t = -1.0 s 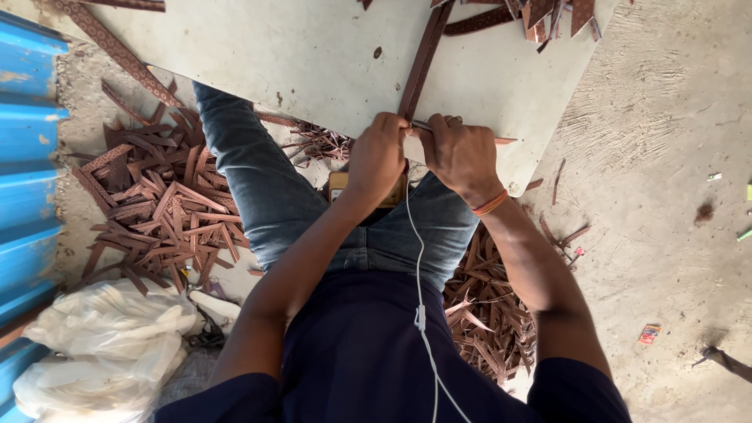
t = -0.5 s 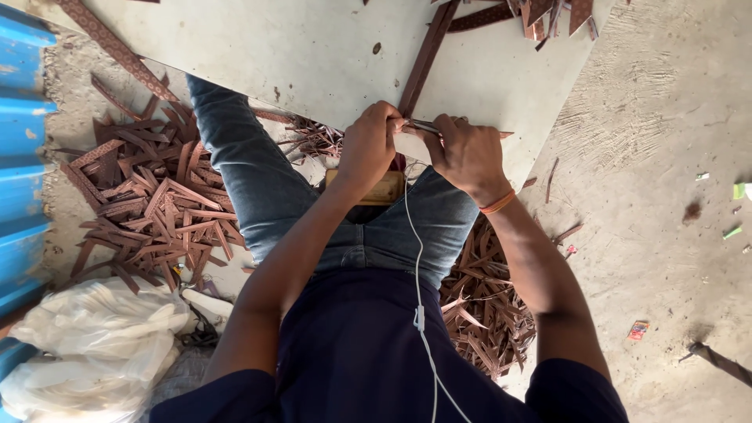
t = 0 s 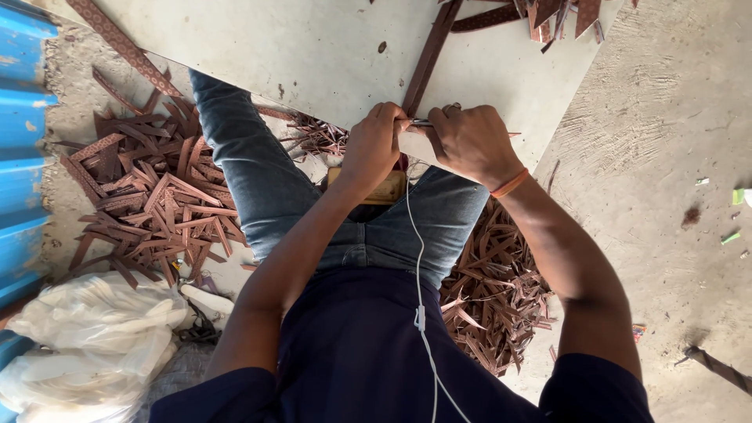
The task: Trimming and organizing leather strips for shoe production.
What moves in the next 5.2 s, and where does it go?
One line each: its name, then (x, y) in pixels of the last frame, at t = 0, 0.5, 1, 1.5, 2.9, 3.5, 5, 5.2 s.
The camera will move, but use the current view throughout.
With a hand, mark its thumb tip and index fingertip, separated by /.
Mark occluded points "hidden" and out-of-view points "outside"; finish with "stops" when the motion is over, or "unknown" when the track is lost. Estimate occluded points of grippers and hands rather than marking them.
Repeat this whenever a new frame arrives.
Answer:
left hand: (403, 120)/(398, 119) (397, 118)/(395, 118) (398, 118)/(395, 117) (391, 119)/(393, 118) (394, 133)/(395, 122) (391, 122)/(391, 116) stops

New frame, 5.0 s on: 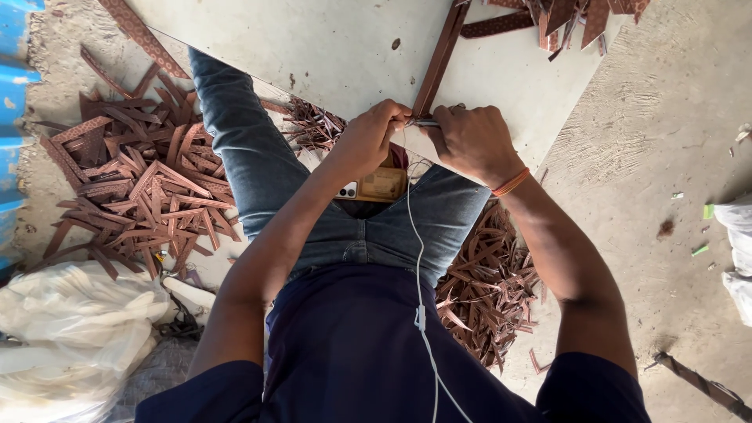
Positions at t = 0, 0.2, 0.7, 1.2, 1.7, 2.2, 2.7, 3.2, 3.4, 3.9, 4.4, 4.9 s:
small metal trimming snips: (427, 122) (424, 121) (427, 120) (426, 119) (425, 124) (423, 120) (434, 118) (451, 141) (307, 212) (462, 127) (473, 127) (522, 183)
brown V-shaped leather strip: (432, 80) (431, 80) (433, 77) (434, 77) (432, 79) (431, 78) (428, 80) (448, 103) hidden hidden hidden hidden
brown V-shaped leather strip: hidden hidden hidden hidden hidden hidden hidden hidden hidden hidden outside (443, 106)
left hand: (397, 122)/(402, 114) (395, 120)/(399, 114) (395, 126)/(402, 118) (399, 125)/(405, 117) (392, 121)/(399, 118) (394, 121)/(399, 118) (388, 123)/(393, 119) (271, 128)/(273, 129) (316, 146)/(309, 128) outside outside (443, 104)/(447, 102)
right hand: (424, 128)/(447, 133) (423, 129)/(448, 134) (421, 126)/(445, 131) (423, 123)/(448, 132) (421, 129)/(442, 132) (420, 128)/(440, 133) (421, 127)/(433, 134) (433, 136)/(450, 133) (322, 201)/(312, 193) (443, 116)/(443, 117) (455, 112)/(451, 115) (556, 156)/(529, 143)

